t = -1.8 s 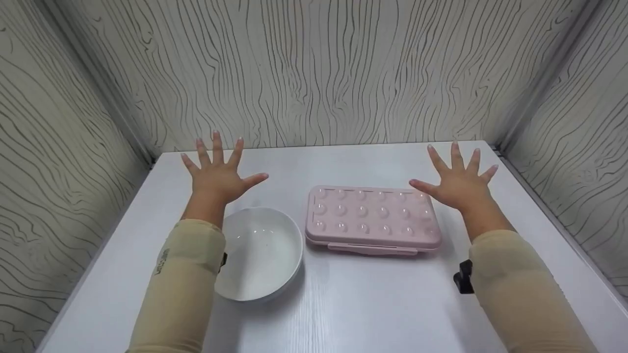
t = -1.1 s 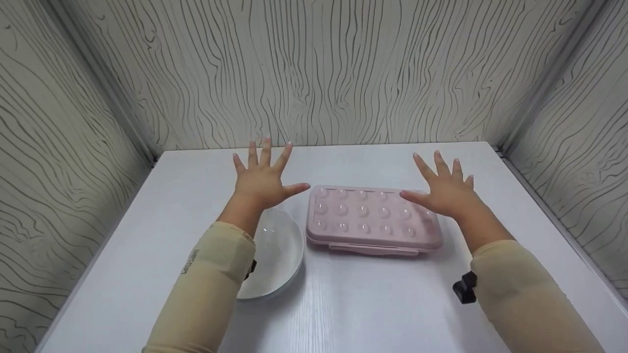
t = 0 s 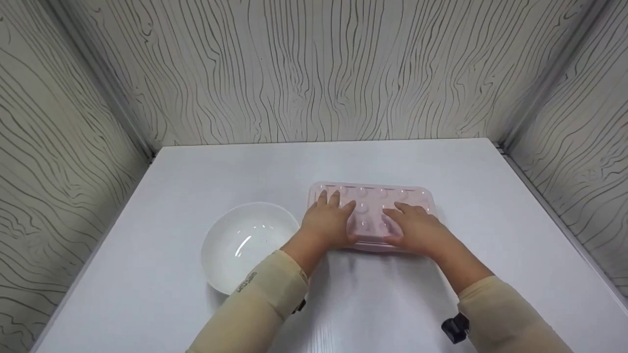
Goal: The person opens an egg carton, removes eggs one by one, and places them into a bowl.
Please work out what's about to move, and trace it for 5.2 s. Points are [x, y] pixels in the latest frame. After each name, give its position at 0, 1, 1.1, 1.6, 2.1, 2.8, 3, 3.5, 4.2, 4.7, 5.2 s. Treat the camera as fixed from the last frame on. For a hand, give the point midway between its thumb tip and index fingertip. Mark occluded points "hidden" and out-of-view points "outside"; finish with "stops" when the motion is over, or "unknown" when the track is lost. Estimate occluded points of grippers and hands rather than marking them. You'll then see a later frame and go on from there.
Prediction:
left hand: [363, 228] [356, 242] [356, 242] [358, 237] [358, 235] [358, 233] [358, 233] [356, 236] [356, 238] [358, 241] [356, 236]
right hand: [392, 232] [395, 241] [396, 241] [395, 238] [394, 238] [393, 237] [393, 237] [393, 240] [393, 242] [395, 245] [398, 239]

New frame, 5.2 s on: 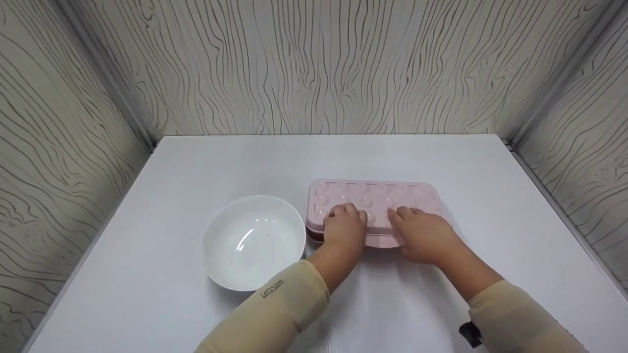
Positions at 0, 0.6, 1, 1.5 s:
pink plastic egg carton: [377, 211] [376, 206] [376, 204] [377, 197]
left hand: [360, 232] [333, 203] [326, 198] [320, 175]
right hand: [403, 237] [416, 215] [429, 196] [455, 168]

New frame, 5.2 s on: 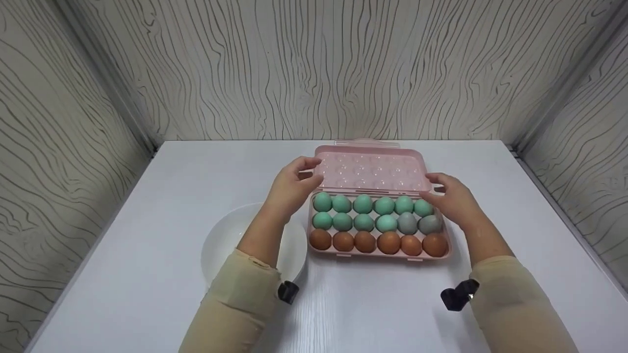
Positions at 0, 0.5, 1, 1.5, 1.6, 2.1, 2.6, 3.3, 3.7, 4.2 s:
green egg: [423, 207] [423, 207] [423, 206] [422, 205] [422, 205] [426, 195] [415, 186] [378, 187] [362, 193] [354, 195]
left hand: [330, 178] [331, 186] [336, 189] [338, 190] [339, 190] [340, 194] [344, 195] [358, 200] [365, 202] [367, 200]
right hand: [430, 192] [425, 210] unknown

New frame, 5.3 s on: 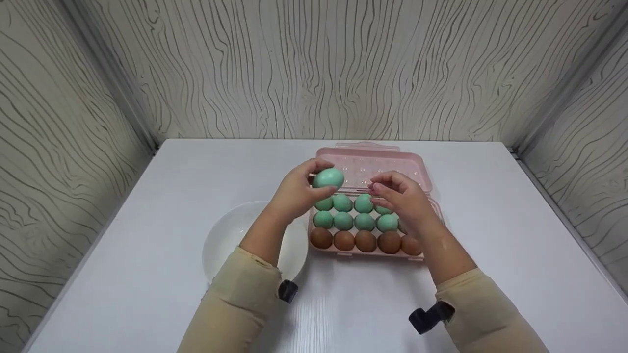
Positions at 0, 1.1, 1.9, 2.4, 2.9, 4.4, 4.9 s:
green egg: [328, 179] [278, 200] [271, 231] [268, 236] [259, 252] stops
left hand: [342, 186] [295, 211] [283, 242] [279, 245] [278, 245] [299, 198] [321, 189]
right hand: [379, 191] [401, 192] [405, 192] [405, 192] [405, 194] [413, 191] [414, 194]

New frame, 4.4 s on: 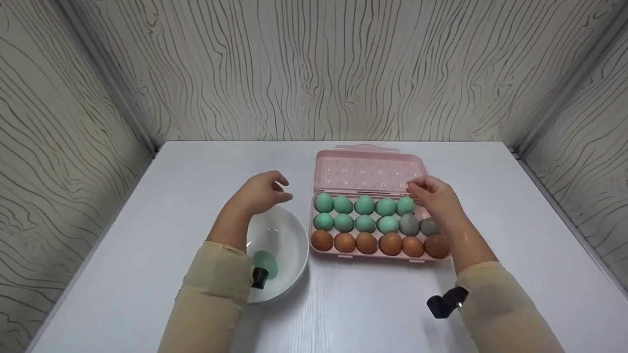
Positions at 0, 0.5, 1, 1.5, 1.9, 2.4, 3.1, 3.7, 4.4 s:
green egg: [405, 206] [405, 206] [405, 206] [405, 205] [402, 205] [402, 205] [405, 194] [383, 185] [359, 191]
left hand: [299, 201] [321, 191] [341, 192] [353, 199] [355, 202] [356, 203] [354, 202] [361, 203] [366, 201]
right hand: [413, 192] [415, 195] [413, 201] [408, 206] [409, 208] [408, 211] [411, 200] [390, 190] [367, 196]

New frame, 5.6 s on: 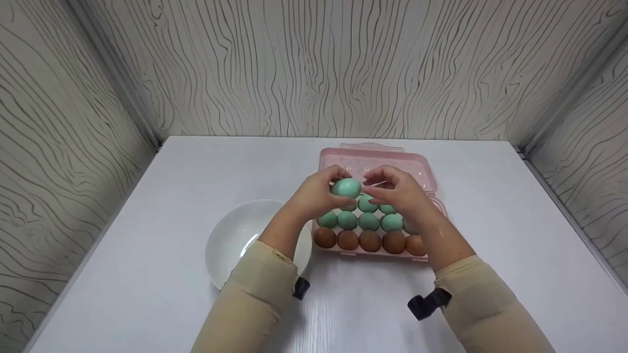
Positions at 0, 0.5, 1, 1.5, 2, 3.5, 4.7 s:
green egg: [346, 188] [320, 182] [296, 192] [287, 214] [283, 230] [270, 244] [270, 244]
left hand: [360, 199] [334, 192] [311, 202] [299, 225] [295, 240] [289, 236] [314, 190]
right hand: [371, 191] [386, 188] [391, 188] [396, 189] [398, 189] [399, 193] [403, 192]

